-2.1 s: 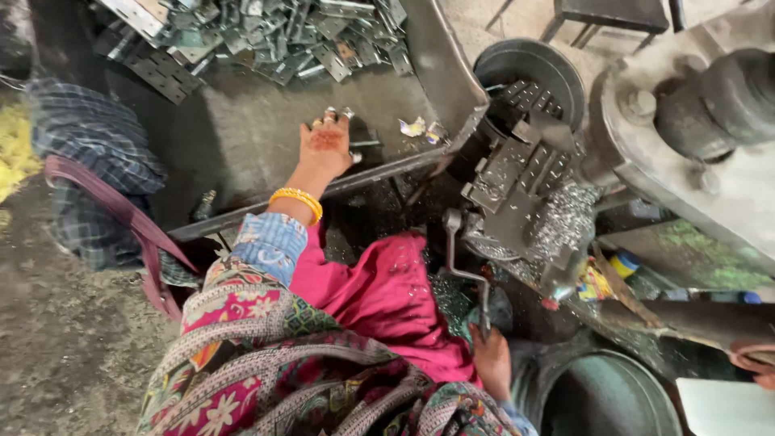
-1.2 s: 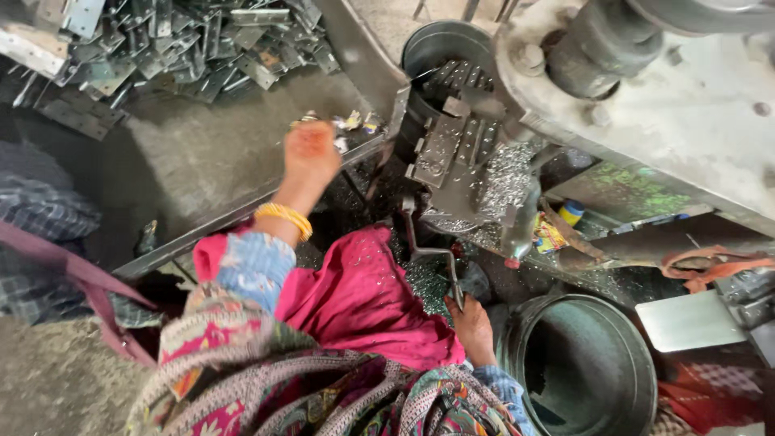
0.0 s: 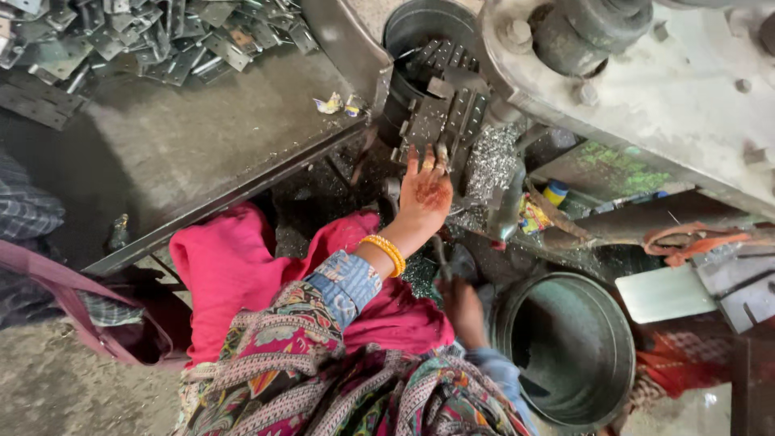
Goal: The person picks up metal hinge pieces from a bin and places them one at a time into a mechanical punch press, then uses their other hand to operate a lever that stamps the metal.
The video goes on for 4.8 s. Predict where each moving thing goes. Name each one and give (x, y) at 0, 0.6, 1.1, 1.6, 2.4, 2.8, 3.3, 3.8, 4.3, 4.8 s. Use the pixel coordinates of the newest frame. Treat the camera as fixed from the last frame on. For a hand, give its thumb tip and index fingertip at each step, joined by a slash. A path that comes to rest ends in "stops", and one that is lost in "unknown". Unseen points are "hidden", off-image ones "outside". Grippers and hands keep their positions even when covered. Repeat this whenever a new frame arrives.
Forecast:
bent metal lever handle: (434, 240) (432, 245) (437, 242) (443, 239) (449, 248) (433, 242) (432, 249) (432, 248) (442, 238) (450, 229)
dark steel hinge: (444, 151) (449, 149) (451, 136) (445, 152) (448, 180) (449, 155) (453, 150) (459, 135) (455, 121) hidden
left hand: (443, 189)/(442, 170) (436, 169)/(440, 150) (424, 141)/(421, 122) (443, 199)/(448, 163) (424, 177)/(429, 158) (423, 163)/(414, 139) (417, 150)/(418, 133) (432, 148)/(426, 125) (444, 170)/(445, 148) (259, 63)/(251, 37)
right hand: (441, 287)/(448, 286) (434, 289)/(446, 292) (441, 291)/(453, 294) (450, 292)/(472, 282) (446, 283)/(468, 270) (437, 292)/(445, 296) (438, 298)/(450, 309) (442, 294)/(449, 299) (469, 278)/(491, 261) (510, 251)/(510, 246)

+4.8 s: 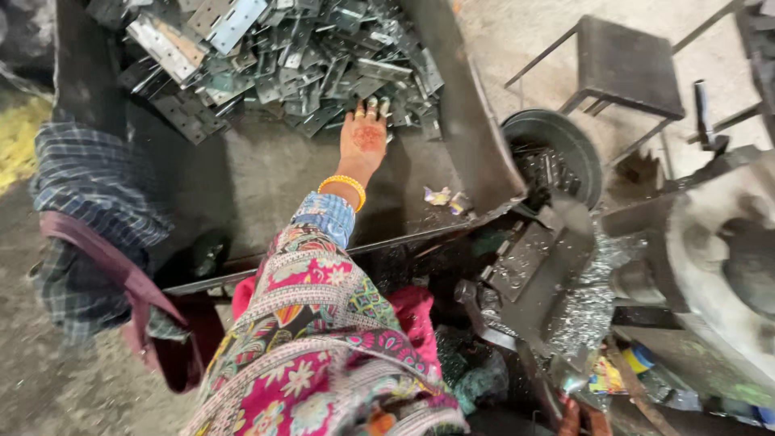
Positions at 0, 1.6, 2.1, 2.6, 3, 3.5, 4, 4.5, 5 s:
bent metal lever handle: (511, 343) hidden hidden (497, 341) (534, 373) (497, 363) stops
steel hinge with holes: hidden hidden (214, 118) (247, 195) (519, 298) (543, 285) (552, 290) (550, 273) (557, 259)
shiny bluish steel hinge: hidden (300, 158) (321, 167) stops
left hand: (382, 127)/(383, 103) (302, 175)/(286, 148) (213, 103)/(211, 102) (244, 208)/(240, 187) (517, 313)/(522, 303) (538, 313)/(541, 289) (526, 290)/(547, 276) (521, 270)/(534, 252) (522, 257)/(525, 239)

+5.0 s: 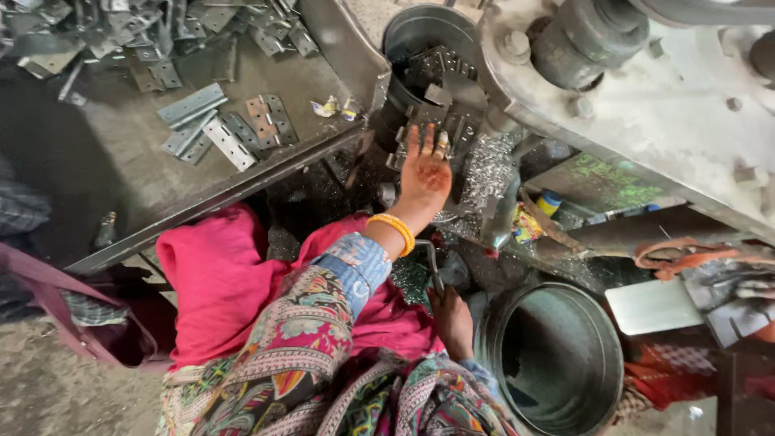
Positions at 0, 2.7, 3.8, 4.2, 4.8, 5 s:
steel hinge with holes: (448, 133) (443, 166) (449, 135) (445, 133) (468, 125) (468, 125)
rust-stained steel hinge: (271, 121) (271, 121) (271, 121) (271, 121) (284, 117) (299, 120)
left hand: (419, 142)/(417, 124) (423, 166)/(423, 142) (408, 142)/(417, 126) (425, 149)/(428, 130) (273, 103)/(252, 85) (309, 132)/(313, 117)

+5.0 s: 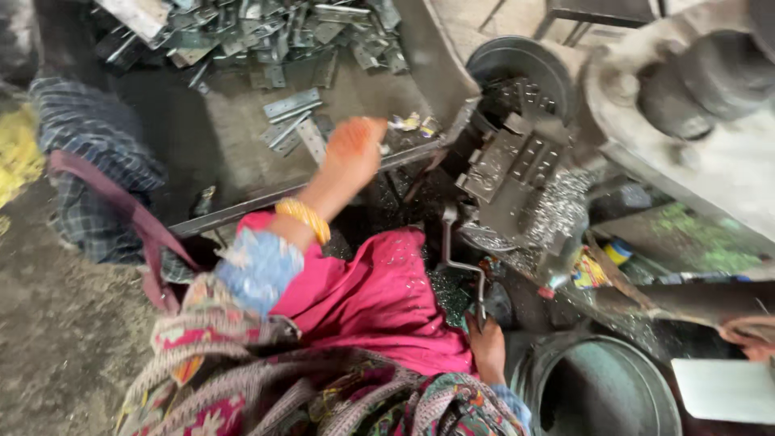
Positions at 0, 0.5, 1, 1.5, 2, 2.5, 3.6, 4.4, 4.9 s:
bent metal lever handle: (464, 266) (487, 277) (481, 272) (473, 270) (478, 269) (478, 268) (472, 270) (475, 271) (483, 270)
rust-stained steel hinge: (369, 136) (500, 205) (510, 190) (517, 173) (520, 167) (501, 194) (500, 188) (519, 180) (523, 161)
left hand: (376, 147)/(381, 134) (498, 227)/(500, 199) (477, 201)/(486, 177) (486, 179)/(490, 156) (484, 166)/(490, 147) (462, 185)/(470, 169) (474, 183)/(476, 166) (484, 167)/(486, 149) (486, 167)/(483, 150)
right hand: (468, 312)/(479, 320) (487, 310)/(505, 313) (479, 316)/(486, 322) (466, 315)/(479, 327) (476, 319)/(483, 330) (478, 311)/(493, 313) (472, 313)/(486, 318) (478, 318)/(485, 330) (482, 315)/(492, 321)

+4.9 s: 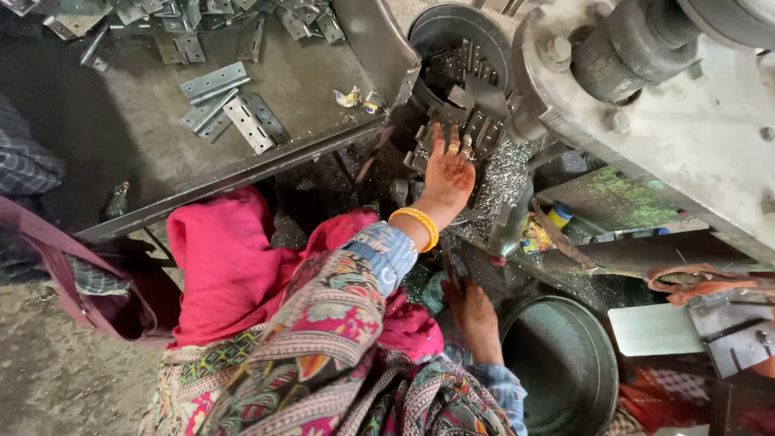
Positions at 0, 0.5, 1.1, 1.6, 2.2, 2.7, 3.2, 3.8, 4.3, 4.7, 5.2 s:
bent metal lever handle: (443, 246) (436, 240) (427, 245) (437, 248) (440, 257) (446, 251) (434, 248) (443, 245) (445, 247) (450, 258) (445, 247)
shiny bluish steel hinge: (214, 82) (214, 82) (216, 82) (456, 167) (461, 180) (464, 174) (467, 155) (480, 142) (467, 165) (478, 171) (465, 166)
left hand: (442, 143)/(439, 126) (446, 146)/(451, 128) (246, 100)/(244, 89) (450, 184)/(459, 165) (458, 206)/(453, 193) (452, 197)/(452, 182) (444, 152)/(444, 134) (444, 140)/(440, 120) (455, 193)/(464, 183) (503, 193)/(505, 184) (457, 191)/(456, 176)

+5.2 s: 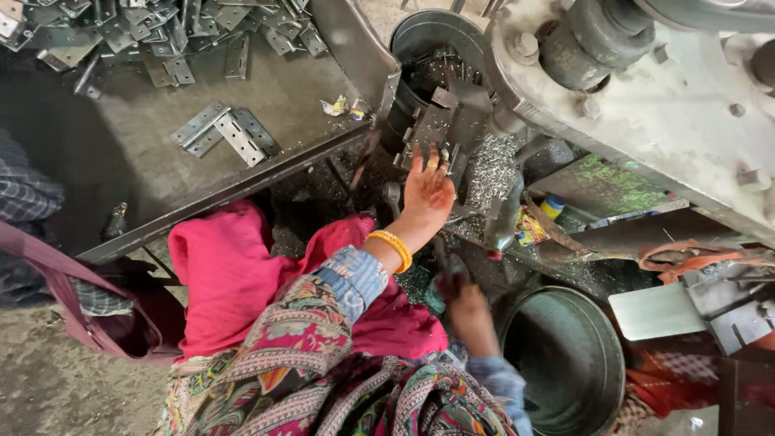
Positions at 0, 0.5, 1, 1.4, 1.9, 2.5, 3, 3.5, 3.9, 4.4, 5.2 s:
bent metal lever handle: (436, 243) (427, 246) (429, 243) (432, 243) (417, 242) (415, 242) (413, 245) (429, 244) (433, 246) (420, 247) (420, 250)
shiny bluish steel hinge: (446, 162) (445, 163) (454, 146) (468, 137) (451, 141) (462, 131) (462, 131) (462, 131) (462, 131) hidden hidden
pale silver hinge: (246, 137) (246, 137) (246, 137) (246, 137) (246, 137) (238, 138) (250, 134) (447, 190) (448, 162) (448, 154) (454, 132)
left hand: (440, 187)/(438, 172) (438, 188)/(437, 178) (413, 146)/(428, 133) (425, 144)/(423, 124) (411, 160)/(413, 146) (243, 123)/(232, 99) (258, 136)/(241, 127) (446, 213)/(465, 184) (446, 187)/(442, 164) (423, 156)/(432, 139) (428, 141)/(433, 121)
right hand: (440, 285)/(451, 284) (430, 293)/(437, 294) (435, 293)/(446, 298) (431, 290)/(443, 297) (429, 294)/(436, 298) (428, 290)/(439, 296) (424, 290)/(433, 295) (428, 296)/(443, 295) (434, 291)/(446, 289) (427, 295)/(438, 301) (426, 297)/(432, 300)

